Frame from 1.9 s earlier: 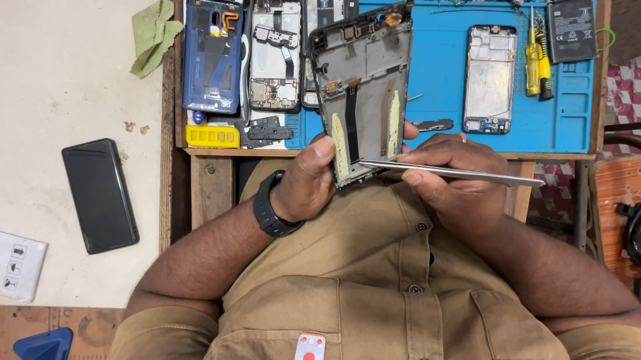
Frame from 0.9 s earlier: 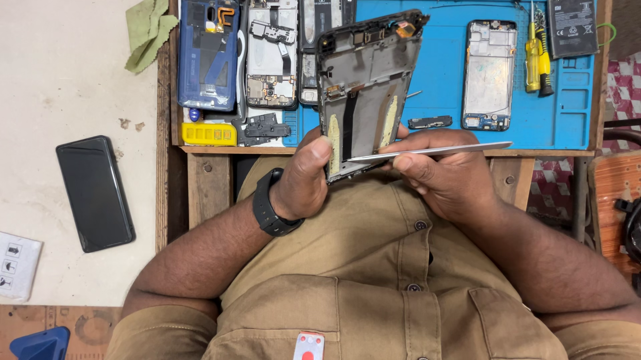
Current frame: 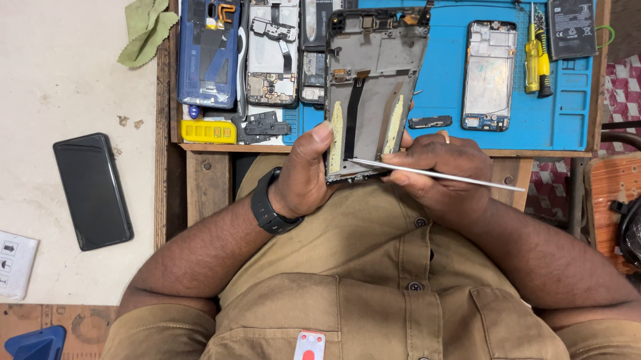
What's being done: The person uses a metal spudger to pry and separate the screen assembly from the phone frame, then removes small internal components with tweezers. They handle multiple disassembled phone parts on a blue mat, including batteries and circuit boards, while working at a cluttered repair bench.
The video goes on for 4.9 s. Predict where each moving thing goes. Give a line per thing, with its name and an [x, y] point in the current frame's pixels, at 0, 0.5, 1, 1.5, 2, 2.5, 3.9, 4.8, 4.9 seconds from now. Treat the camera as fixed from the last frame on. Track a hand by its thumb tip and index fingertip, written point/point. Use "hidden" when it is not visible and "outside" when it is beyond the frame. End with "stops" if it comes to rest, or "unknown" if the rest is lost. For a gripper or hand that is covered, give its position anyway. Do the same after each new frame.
phone screen assembly with yellow adhesive strips: [373, 95] [380, 95] [389, 97] [393, 90] [452, 225] [379, 80] [395, 106] [398, 112] [397, 112]
metal tweezers: [437, 175] [439, 144] [434, 134] [440, 134] [451, 91] [451, 145] [460, 173] [494, 132] [494, 131]
left hand: [321, 122]/[390, 124] [337, 128]/[388, 140] [346, 133]/[392, 131] [346, 150]/[399, 123] [412, 264]/[399, 122] [327, 115]/[394, 131] [340, 125]/[404, 134] [344, 132]/[408, 134] [344, 132]/[409, 133]
right hand: [389, 173]/[393, 160] [409, 151]/[400, 157] [416, 136]/[403, 150] [425, 141]/[407, 146] [417, 144]/[400, 146] [429, 153]/[416, 140] [418, 153]/[429, 134] [454, 127]/[457, 102] [453, 126]/[456, 104]

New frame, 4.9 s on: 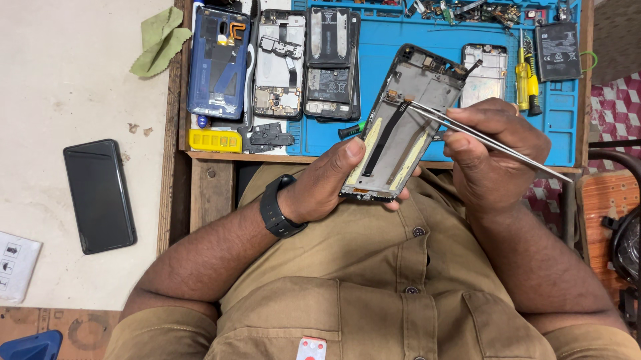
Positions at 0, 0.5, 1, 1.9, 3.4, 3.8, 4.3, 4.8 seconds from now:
phone screen assembly with yellow adhesive strips: [401, 124] [401, 123] [398, 124] [406, 127] [388, 108] [384, 107] [383, 109] [383, 114]
metal tweezers: [489, 143] [493, 145] [488, 159] [510, 149] [444, 236] [418, 226] [415, 201] [417, 188]
left hand: [352, 141]/[410, 145] [351, 140]/[408, 144] [351, 137]/[407, 144] [360, 141]/[417, 135] [368, 167]/[386, 120] [367, 163]/[386, 109] [368, 169]/[383, 106] [368, 173]/[382, 105]
right hand: [452, 138]/[453, 119] [452, 137]/[458, 113] [440, 147]/[445, 135] [460, 141]/[462, 121] [406, 193]/[420, 193] [386, 183]/[409, 183] [378, 174]/[414, 169] [390, 152]/[412, 154]

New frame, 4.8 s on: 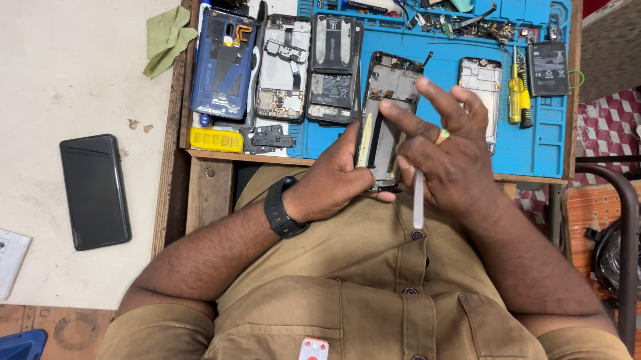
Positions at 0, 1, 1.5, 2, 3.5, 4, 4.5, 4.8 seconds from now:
phone screen assembly with yellow adhesive strips: [387, 120] [387, 119] [377, 117] [383, 125] [461, 81] [413, 87] [405, 89] [405, 89]
metal tweezers: [419, 192] [415, 226] [413, 231] [455, 170] [503, 66] [446, 72] [448, 95] [419, 139]
green and black screwdriver: hidden hidden hidden hidden [411, 117] [380, 107] [383, 102] [365, 91]
left hand: [371, 176]/[386, 111] [366, 175]/[386, 116] [365, 167]/[378, 112] [374, 171]/[391, 116] [380, 134]/[384, 117] [367, 122]/[370, 96] [378, 122]/[372, 94] [358, 108]/[350, 85]
right hand: [393, 156]/[414, 159] [380, 190]/[410, 187] [374, 193]/[403, 191] [417, 137]/[421, 144] [487, 87]/[491, 102] [440, 90]/[449, 106] [441, 113]/[450, 107] [428, 151]/[432, 132]

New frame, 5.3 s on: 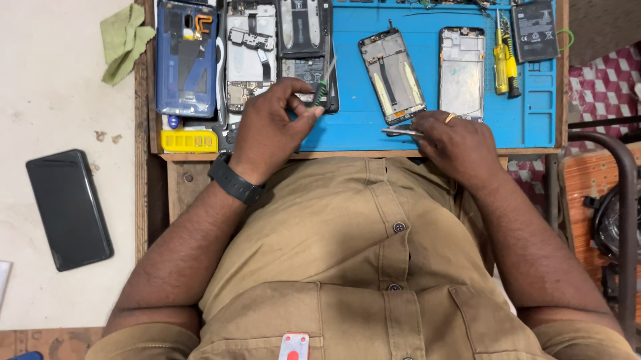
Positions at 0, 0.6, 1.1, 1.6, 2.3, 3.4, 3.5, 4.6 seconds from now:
phone screen assembly with yellow adhesive strips: [392, 77] [392, 77] [392, 77] [390, 77] [383, 79] [393, 84] [392, 86] [407, 85]
metal tweezers: [405, 132] [401, 116] [397, 122] [414, 101] [407, 89] [422, 120] [421, 119] [418, 139]
green and black screwdriver: [322, 92] [332, 107] [337, 114] [353, 110] [353, 82] [359, 88] [359, 89] hidden
small black speaker module: [401, 128] [396, 116] hidden hidden hidden [395, 134] [395, 138] [371, 150]
left hand: [317, 112]/[309, 90] [326, 127]/[318, 106] [331, 132]/[323, 110] [356, 126]/[344, 114] [381, 115]/[365, 117] [386, 140]/[388, 117] [381, 145]/[386, 121] [364, 151]/[356, 144]
right hand: [416, 139]/[417, 126] [416, 121]/[417, 106] [414, 123]/[405, 111] [406, 105]/[419, 93] [406, 106]/[421, 88] [417, 107]/[404, 117] [416, 112]/[402, 121] [393, 160]/[394, 152]

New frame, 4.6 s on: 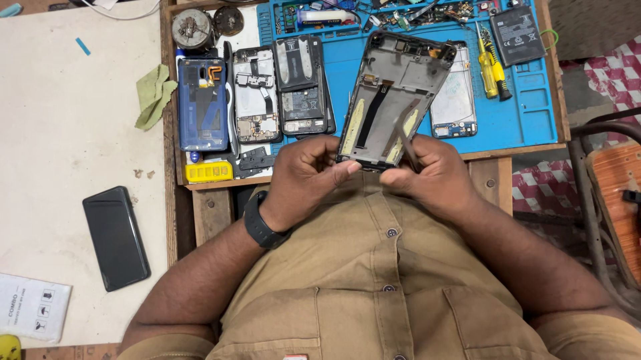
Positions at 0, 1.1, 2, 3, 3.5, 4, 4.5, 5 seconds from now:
phone screen assembly with yellow adhesive strips: [394, 102] [242, 60] [104, 108] [97, 122] stops
metal tweezers: [409, 150] [424, 109] [416, 105] [450, 105] [387, 123] [463, 96] [446, 110] [432, 143]
silver phone frame with green writing: [454, 94] [454, 94] [454, 94] [448, 84] [368, 112] [336, 123] [302, 140] [318, 152]
left hand: [356, 166]/[350, 160] [253, 102]/[248, 93] [83, 131]/[89, 130] [276, 127]/[270, 106] [362, 117]/[370, 103] [301, 119]/[355, 109] [267, 156]/[331, 124] [288, 176]/[340, 136]
right hand: [386, 172]/[389, 165] [415, 128]/[402, 129] [419, 128]/[409, 136] [437, 122]/[475, 103] [378, 149]/[395, 131] [459, 88]/[441, 108] [432, 112]/[422, 108] [410, 142]/[413, 132]

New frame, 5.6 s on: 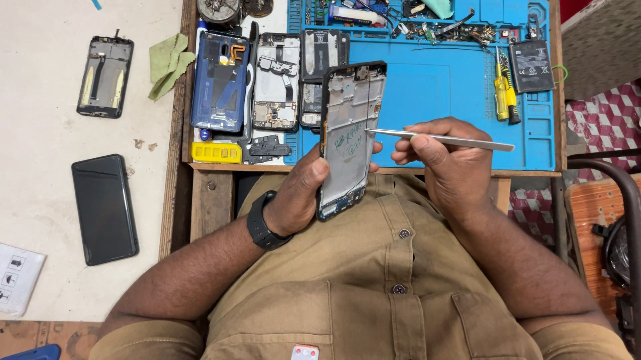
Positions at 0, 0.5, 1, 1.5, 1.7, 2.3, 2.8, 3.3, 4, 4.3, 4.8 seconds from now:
metal tweezers: [441, 139] [450, 147] [491, 157] [510, 184] [528, 142] [520, 54] [533, 73] [485, 183] [451, 241] [455, 238] [491, 174]
silver phone frame with green writing: [350, 140] [346, 132] [340, 129] [327, 120] [323, 121] [320, 122] [327, 128] [333, 129] [329, 129] [330, 131] [336, 132]
thin antenna cable: hidden [370, 155] [419, 167] [479, 155] hidden hidden hidden hidden hidden hidden hidden
left hand: [319, 160]/[363, 133] [309, 144]/[361, 125] [305, 142]/[356, 122] [289, 127]/[346, 114] [288, 128]/[344, 114] [285, 127]/[342, 112] [289, 132]/[348, 118] [279, 143]/[357, 127] [273, 135]/[358, 124] [273, 137]/[361, 125] [283, 142]/[367, 130]
right hand: [419, 138]/[412, 134] [433, 147]/[430, 147] [482, 160]/[473, 168] [507, 187]/[490, 193] [529, 143]/[513, 155] [517, 31]/[506, 40] [528, 58]/[526, 48] [461, 181]/[459, 165] [418, 236]/[422, 222] [420, 240]/[428, 222] [470, 167]/[472, 155]

